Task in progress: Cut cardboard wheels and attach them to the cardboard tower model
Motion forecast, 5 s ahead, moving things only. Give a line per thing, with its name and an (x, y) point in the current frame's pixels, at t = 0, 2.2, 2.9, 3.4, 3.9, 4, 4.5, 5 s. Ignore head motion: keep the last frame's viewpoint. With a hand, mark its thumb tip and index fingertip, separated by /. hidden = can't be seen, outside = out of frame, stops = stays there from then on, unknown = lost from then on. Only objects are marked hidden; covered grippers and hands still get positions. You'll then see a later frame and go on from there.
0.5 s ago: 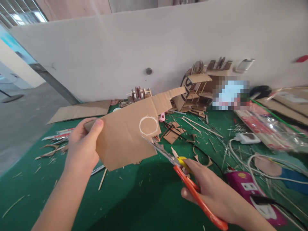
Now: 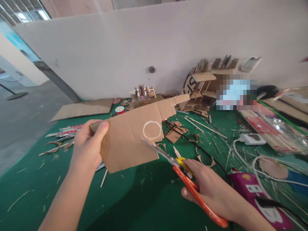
orange and yellow handled scissors: (178, 167) (176, 177) (185, 167) (183, 167) (182, 171) (182, 171) (183, 176) (181, 179)
brown cardboard sheet: (131, 139) hidden (114, 144) (118, 148) (116, 152) (116, 152) (113, 156) (110, 154)
right hand: (182, 188)/(184, 176) (173, 198)/(187, 193) (191, 191)/(191, 186) (186, 190)/(190, 187) (182, 189)/(195, 188) (183, 189)/(195, 188) (179, 188)/(195, 192) (178, 201)/(194, 199)

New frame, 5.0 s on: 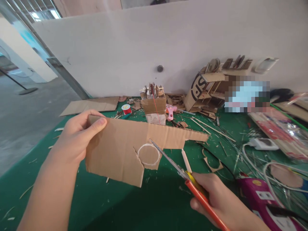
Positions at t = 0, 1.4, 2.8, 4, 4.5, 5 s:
orange and yellow handled scissors: (189, 180) hidden (181, 185) hidden (188, 184) (186, 186)
brown cardboard sheet: (120, 150) (122, 163) (126, 174) (112, 148) (124, 141) (124, 141)
left hand: (109, 119)/(103, 122) (112, 131)/(107, 134) (115, 142)/(109, 145) (113, 128)/(112, 114) (131, 119)/(136, 105) (135, 117)/(141, 105)

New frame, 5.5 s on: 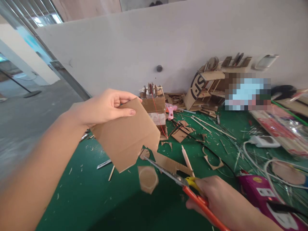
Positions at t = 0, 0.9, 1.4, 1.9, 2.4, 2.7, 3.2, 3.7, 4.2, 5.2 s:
orange and yellow handled scissors: (187, 185) (208, 131) (199, 127) (203, 129) (203, 127) (201, 128) (210, 118) (195, 154) (178, 159) (181, 153)
brown cardboard sheet: (127, 135) (114, 146) stops
cardboard wheel with white outline: (148, 179) (148, 190) (142, 154) (171, 152) (167, 154) (169, 156) (167, 155) (155, 142) (153, 121) (160, 124)
left hand: (137, 114)/(141, 102) (150, 204)/(154, 178) (134, 148)/(145, 147) (179, 162)/(172, 145) (170, 154)/(167, 146) (174, 157)/(168, 152) (172, 156)/(166, 154) (156, 141)/(157, 146) (155, 125)/(154, 127) (165, 126)/(164, 130)
right hand: (185, 202)/(199, 204) (212, 138)/(222, 143) (204, 126)/(209, 125) (192, 140)/(195, 142) (208, 135)/(209, 132) (206, 135)/(211, 129) (206, 127)/(213, 127) (189, 165)/(182, 168) (172, 174)/(168, 171) unknown

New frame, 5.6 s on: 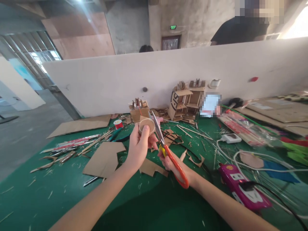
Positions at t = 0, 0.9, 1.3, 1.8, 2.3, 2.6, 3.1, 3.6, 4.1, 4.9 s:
left hand: (149, 125)/(150, 130) (152, 126)/(150, 132) (152, 126)/(150, 132) (152, 126)/(150, 132) (153, 127)/(152, 131) (153, 127)/(152, 131) (155, 128)/(153, 134) (153, 125)/(151, 134) (153, 126)/(151, 134) (154, 128)/(152, 134)
right hand: (165, 157)/(160, 158) (162, 159)/(161, 161) (160, 158)/(163, 162) (160, 158)/(164, 161) stops

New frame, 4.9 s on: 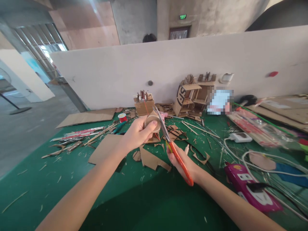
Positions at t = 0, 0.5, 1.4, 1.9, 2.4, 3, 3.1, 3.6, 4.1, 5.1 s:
left hand: (159, 122)/(157, 127) (160, 120)/(154, 129) (159, 123)/(153, 132) (158, 122)/(152, 134) (159, 122)/(154, 131) (160, 125)/(150, 134) (161, 125)/(150, 134) (159, 122)/(150, 135) (160, 124)/(155, 134) (160, 123)/(154, 135)

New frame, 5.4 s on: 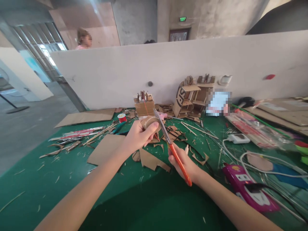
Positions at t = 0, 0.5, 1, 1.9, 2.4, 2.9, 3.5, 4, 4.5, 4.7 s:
cardboard wheel with white outline: (151, 124) (151, 123) (151, 125) (149, 118) (152, 118) (153, 119) stops
left hand: (160, 124)/(151, 135) (161, 124)/(149, 135) (161, 127)/(151, 136) (157, 120)/(154, 121) (159, 121)/(159, 123) (160, 122)/(159, 123) (161, 124)/(160, 125) (161, 124)/(161, 123) (161, 123)/(161, 125) (160, 123)/(159, 126)
right hand: (165, 155)/(171, 158) (169, 156)/(170, 156) (166, 155)/(172, 157) (169, 150)/(170, 153) (168, 152)/(170, 153) (166, 156)/(170, 141) (169, 155)/(164, 148) (168, 154)/(164, 149) (166, 153)/(163, 140) (165, 153)/(163, 141)

